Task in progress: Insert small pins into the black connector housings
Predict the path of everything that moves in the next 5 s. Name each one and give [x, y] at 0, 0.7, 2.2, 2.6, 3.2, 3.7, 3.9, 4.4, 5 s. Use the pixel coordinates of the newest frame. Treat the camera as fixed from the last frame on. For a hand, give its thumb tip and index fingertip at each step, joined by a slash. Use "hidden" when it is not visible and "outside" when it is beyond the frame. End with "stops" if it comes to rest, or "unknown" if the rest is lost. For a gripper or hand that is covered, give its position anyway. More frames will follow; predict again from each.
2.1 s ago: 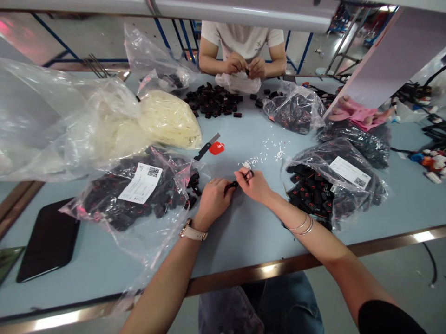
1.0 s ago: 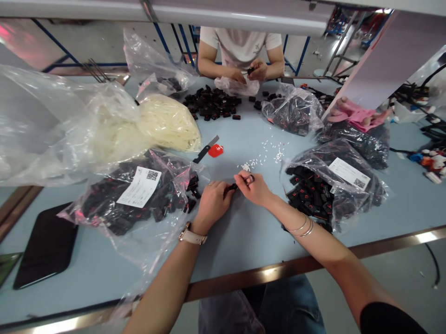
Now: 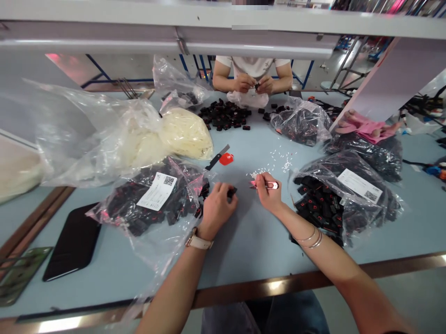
small metal thread snips: [265, 186] [273, 178] [274, 171] [273, 170] [270, 170] [270, 164] [268, 164] [262, 188] [258, 191]
left hand: [234, 195]/[234, 191] [218, 188]/[220, 184] [249, 202]/[249, 203] [250, 203]/[252, 199] [250, 205]/[250, 204] [249, 202]/[249, 197] [248, 201]/[246, 196] stops
right hand: [258, 177]/[258, 186] [271, 165]/[266, 177] [275, 173]/[270, 171] [272, 172]/[271, 171] [271, 171]/[268, 173] [272, 167]/[267, 166] [260, 167]/[261, 174] [252, 192]/[252, 195] [251, 197]/[250, 199]

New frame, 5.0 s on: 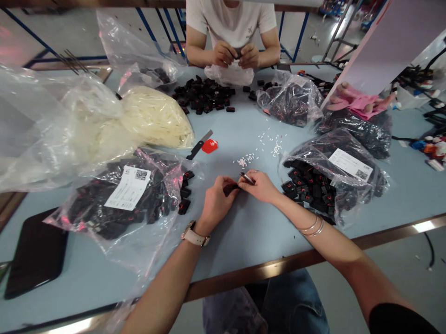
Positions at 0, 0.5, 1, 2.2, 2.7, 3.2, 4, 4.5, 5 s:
small metal thread snips: [247, 178] [246, 182] [249, 176] [255, 176] [257, 178] [255, 179] stops
right hand: [240, 184]/[239, 187] [240, 185]/[240, 188] [239, 186]/[238, 185] [261, 160]/[248, 175] [258, 166]/[248, 182] [254, 168]/[245, 183] [251, 169]/[244, 183] [253, 170]/[244, 183] [246, 172]/[242, 184]

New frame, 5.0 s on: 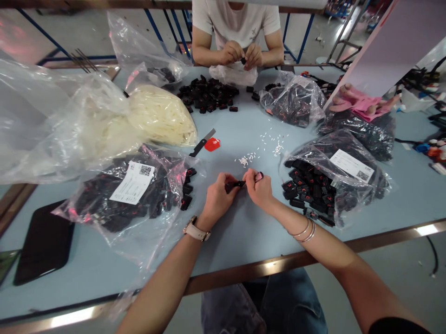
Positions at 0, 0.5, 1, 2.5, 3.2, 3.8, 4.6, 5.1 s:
small metal thread snips: [253, 179] [254, 179] [261, 173] [260, 173] [262, 155] [257, 156] [255, 173] [257, 171]
black connector housing: [233, 185] [233, 184] hidden [197, 180] stops
black connector housing: hidden hidden hidden [255, 184] [241, 187] [242, 187] [237, 184] [238, 185]
left hand: [237, 187]/[233, 182] [237, 187]/[234, 181] [207, 178]/[210, 170] [242, 193]/[242, 184] [238, 191]/[242, 187] [239, 190]/[242, 187] [237, 188]/[241, 180] [238, 189]/[241, 183]
right hand: [247, 171]/[243, 182] [251, 170]/[245, 182] [263, 160]/[253, 174] [256, 178]/[257, 180] [260, 156]/[260, 158] [258, 156]/[254, 158] [244, 177]/[245, 182] [245, 176]/[245, 181]

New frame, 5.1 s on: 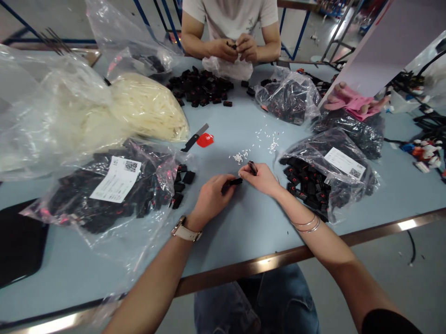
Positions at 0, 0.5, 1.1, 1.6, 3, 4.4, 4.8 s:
small metal thread snips: [252, 168] [247, 173] [245, 176] [244, 178] [246, 180] [246, 178] [243, 181]
right hand: [240, 174]/[240, 178] [237, 177]/[236, 180] [237, 178]/[234, 181] [236, 180]/[232, 181] [238, 180]/[232, 179] [239, 180]/[232, 173] [240, 180]/[230, 172]

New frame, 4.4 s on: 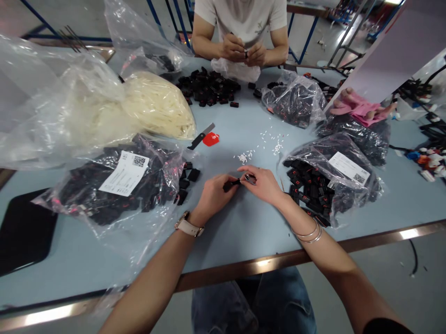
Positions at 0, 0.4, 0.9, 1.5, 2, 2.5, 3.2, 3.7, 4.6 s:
right hand: [243, 180]/[236, 172] [244, 181]/[235, 172] [245, 182]/[233, 171] [245, 173]/[239, 169] [253, 169]/[244, 179] [249, 170]/[242, 179] [251, 170]/[243, 179] [248, 171]/[242, 180] [247, 171]/[242, 181]

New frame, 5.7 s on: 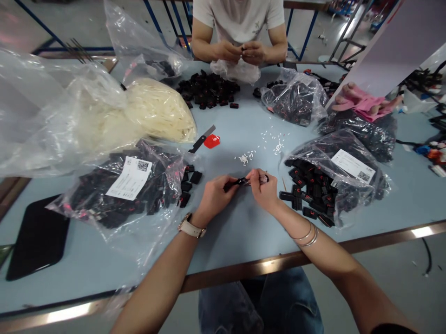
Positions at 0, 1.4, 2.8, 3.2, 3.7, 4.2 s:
small metal thread snips: [256, 180] [255, 178] [270, 167] [284, 171] [271, 179] [255, 177]
black connector housing: [286, 196] [286, 196] [286, 196] [286, 196] [263, 190] [240, 185]
left hand: [236, 185]/[237, 183] [236, 186]/[238, 183] [194, 172]/[194, 164] [198, 174]/[196, 169] [220, 175]/[217, 179] [240, 189]/[240, 187]
right hand: [252, 172]/[246, 180] [247, 170]/[244, 179] [262, 159]/[259, 169] [280, 182]/[282, 181] [271, 186]/[269, 184] [245, 183]/[248, 187]

